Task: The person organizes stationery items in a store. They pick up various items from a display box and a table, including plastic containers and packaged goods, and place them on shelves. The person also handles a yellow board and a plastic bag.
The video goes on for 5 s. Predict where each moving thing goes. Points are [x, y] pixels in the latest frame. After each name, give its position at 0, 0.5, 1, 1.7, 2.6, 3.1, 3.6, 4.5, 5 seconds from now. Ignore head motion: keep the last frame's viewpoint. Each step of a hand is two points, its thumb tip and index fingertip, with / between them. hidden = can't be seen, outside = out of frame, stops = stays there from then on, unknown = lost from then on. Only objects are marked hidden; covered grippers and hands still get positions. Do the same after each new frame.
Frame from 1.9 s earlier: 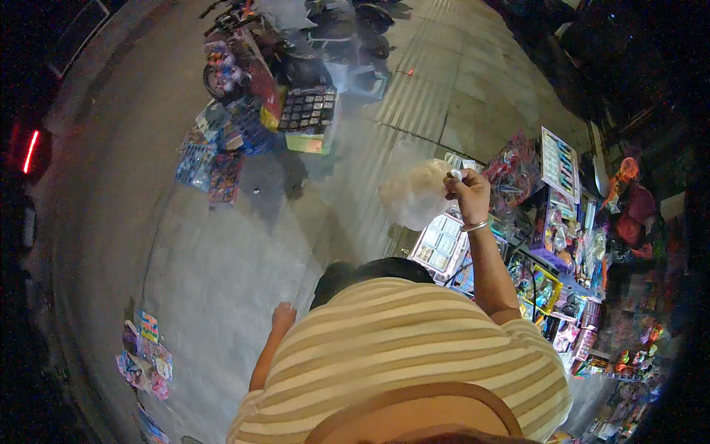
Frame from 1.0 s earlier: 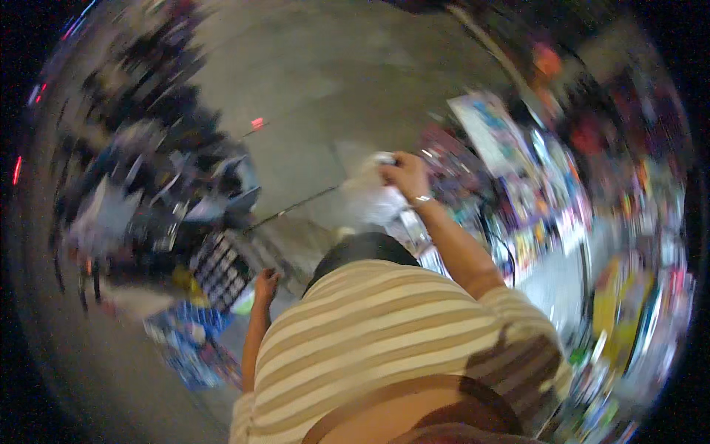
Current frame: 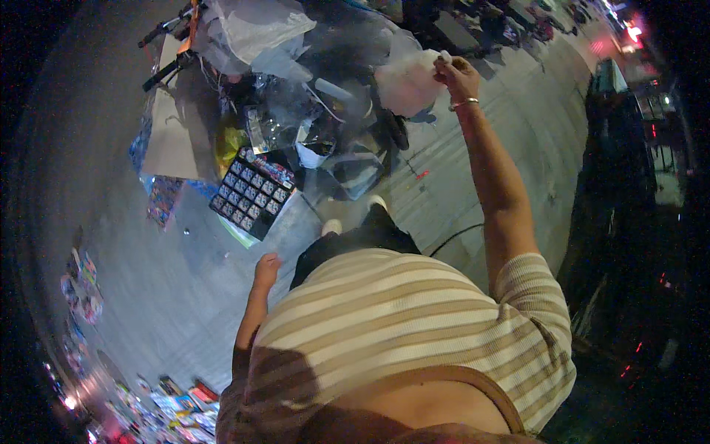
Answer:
small filled translucent plastic bag: [408, 84] [356, 67] [343, 78] [346, 69] stops
left hand: [280, 261]/[278, 259] [338, 288]/[334, 286] [360, 282]/[353, 283] [247, 430]/[231, 424] outside outside outside outside outside
right hand: [440, 62]/[441, 60] [364, 50]/[367, 47] [346, 60]/[345, 52] [246, 173]/[240, 167] [177, 378]/[177, 377] [149, 435]/[150, 437] unknown

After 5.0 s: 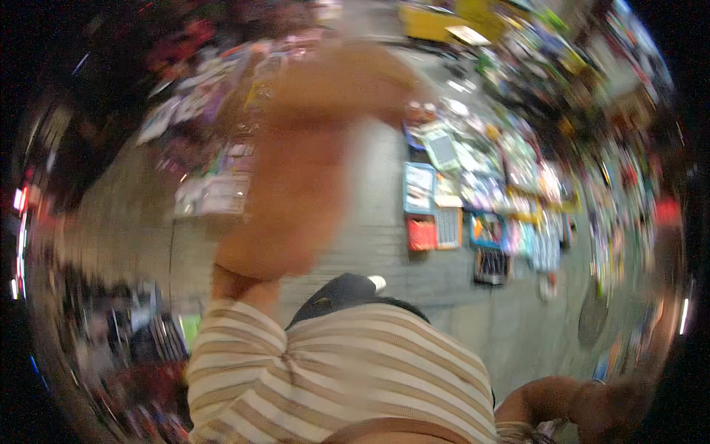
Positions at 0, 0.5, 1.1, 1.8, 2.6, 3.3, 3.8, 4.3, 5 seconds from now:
silver foil insulation sheet: hidden hidden hidden [56, 335] [77, 377] [81, 381] [54, 337] [81, 351] [93, 276]
left hand: [453, 212]/[464, 202] [296, 307]/[295, 295] [209, 321]/[206, 317] [157, 324]/[158, 328] [156, 307]/[163, 311] [137, 300]/[144, 304] [81, 358]/[87, 368] [80, 338]/[88, 352] [115, 239]/[123, 239]
right hand: [613, 310]/[616, 309] [342, 255]/[344, 251] [151, 261]/[151, 257] [80, 296]/[75, 298] [78, 357]/[69, 362] [72, 368]/[69, 372] unknown

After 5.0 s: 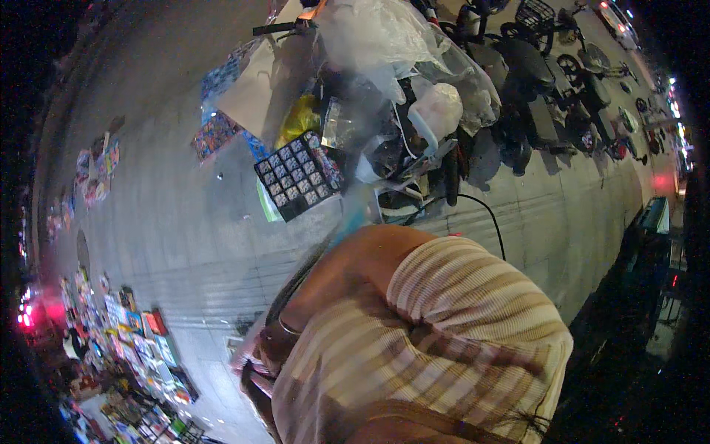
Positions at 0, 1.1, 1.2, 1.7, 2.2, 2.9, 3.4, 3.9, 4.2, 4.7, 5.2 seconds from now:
silver foil insulation sheet: [291, 300] [399, 309] [416, 299] [425, 301] [332, 324] [374, 361] [214, 409] [150, 394] [133, 410] [138, 442] outside
white folded plastic sheet: hidden [476, 66] [468, 57] [506, 54] [520, 50] [293, 352] [182, 332] [116, 327] [127, 381] [141, 415] [154, 436]
left hand: [243, 365]/[232, 362] [366, 352]/[345, 358] [388, 352]/[367, 359] [414, 369]/[394, 374] [338, 349]/[320, 348] [308, 337]/[303, 331] [220, 387]/[214, 379] [161, 373]/[159, 368] [147, 382]/[146, 377] [157, 424]/[155, 418] [167, 441]/[165, 438]
right hand: [281, 375]/[268, 377] [485, 108]/[489, 95] [482, 93]/[486, 79] [519, 18]/[519, 24] outside [324, 356]/[299, 351] [176, 314]/[173, 306] [118, 321]/[116, 322] [127, 371]/[135, 374] [144, 407]/[146, 413] [152, 431]/[153, 435]

